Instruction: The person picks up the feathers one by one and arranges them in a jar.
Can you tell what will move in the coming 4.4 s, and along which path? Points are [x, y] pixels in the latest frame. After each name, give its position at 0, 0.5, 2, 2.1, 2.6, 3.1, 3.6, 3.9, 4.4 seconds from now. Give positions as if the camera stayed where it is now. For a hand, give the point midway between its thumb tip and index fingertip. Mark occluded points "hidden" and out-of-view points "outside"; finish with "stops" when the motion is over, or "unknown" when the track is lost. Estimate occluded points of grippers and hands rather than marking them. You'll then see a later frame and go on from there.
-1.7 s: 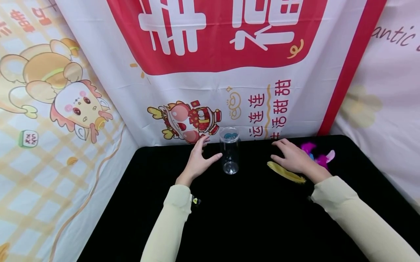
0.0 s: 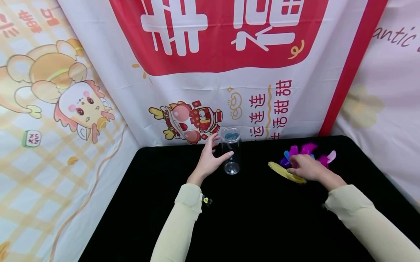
left hand: [221, 141] [224, 140] [229, 138] stops
right hand: [285, 167] [283, 169] [281, 173] [280, 174] [278, 174] stops

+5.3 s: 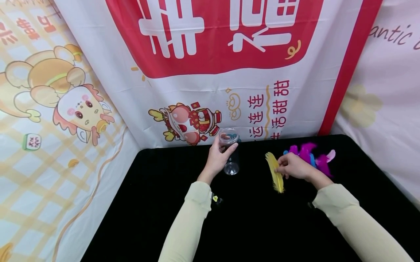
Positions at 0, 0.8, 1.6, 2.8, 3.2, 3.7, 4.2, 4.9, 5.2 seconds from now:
yellow feather: [275, 172] [274, 163] [271, 158] [262, 146] [259, 141] [255, 137] [254, 131] [249, 123] [247, 118]
right hand: [272, 171] [270, 163] [268, 157] [258, 144] [255, 139] [251, 135] [250, 129] [246, 121] [244, 116]

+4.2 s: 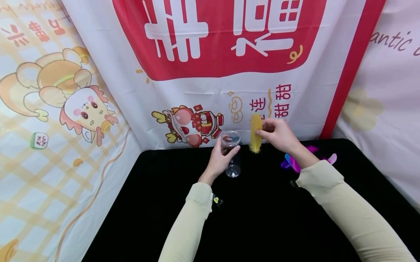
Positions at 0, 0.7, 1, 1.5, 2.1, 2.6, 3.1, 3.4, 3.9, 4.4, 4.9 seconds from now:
yellow feather: [256, 133] [252, 125] [249, 121] [245, 118] [239, 118] [236, 120] [233, 123] [233, 125] [234, 127] [233, 130] [233, 132]
right hand: [252, 131] [249, 123] [246, 119] [242, 115] [236, 116] [233, 117] [231, 122] [230, 123] [231, 125] [230, 127] [230, 129]

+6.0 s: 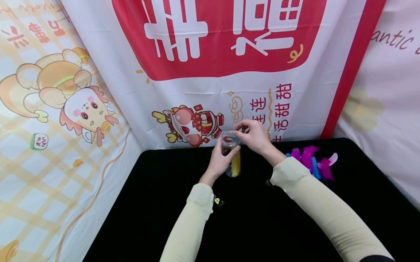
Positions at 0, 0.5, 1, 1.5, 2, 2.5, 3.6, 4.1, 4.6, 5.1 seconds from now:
right hand: [231, 131] [232, 131] [233, 132] [237, 134] [243, 134] [252, 135] [269, 140] [277, 143] [284, 146] [288, 149]

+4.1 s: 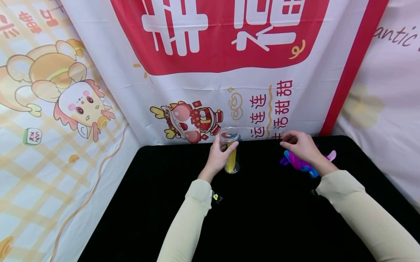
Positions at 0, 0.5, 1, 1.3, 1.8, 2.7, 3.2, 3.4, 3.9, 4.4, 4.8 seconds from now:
right hand: [277, 141] [284, 144] [288, 147] [291, 149] [294, 153] [294, 157] [293, 158] stops

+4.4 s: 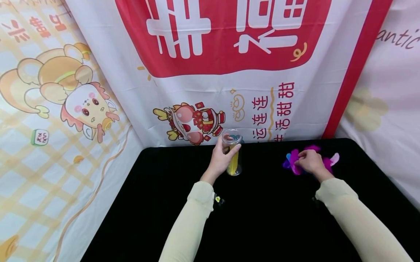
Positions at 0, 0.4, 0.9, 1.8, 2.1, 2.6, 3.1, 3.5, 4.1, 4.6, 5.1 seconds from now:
magenta feather: [295, 162] [295, 161] [295, 160] [293, 159] [291, 158] [289, 156] [285, 154] [284, 154] [281, 152] [278, 150] [277, 148]
right hand: [293, 159] [292, 158] [292, 157] [292, 156] [291, 155] [288, 153] [284, 151] [283, 150] [280, 149] [277, 147] [277, 145]

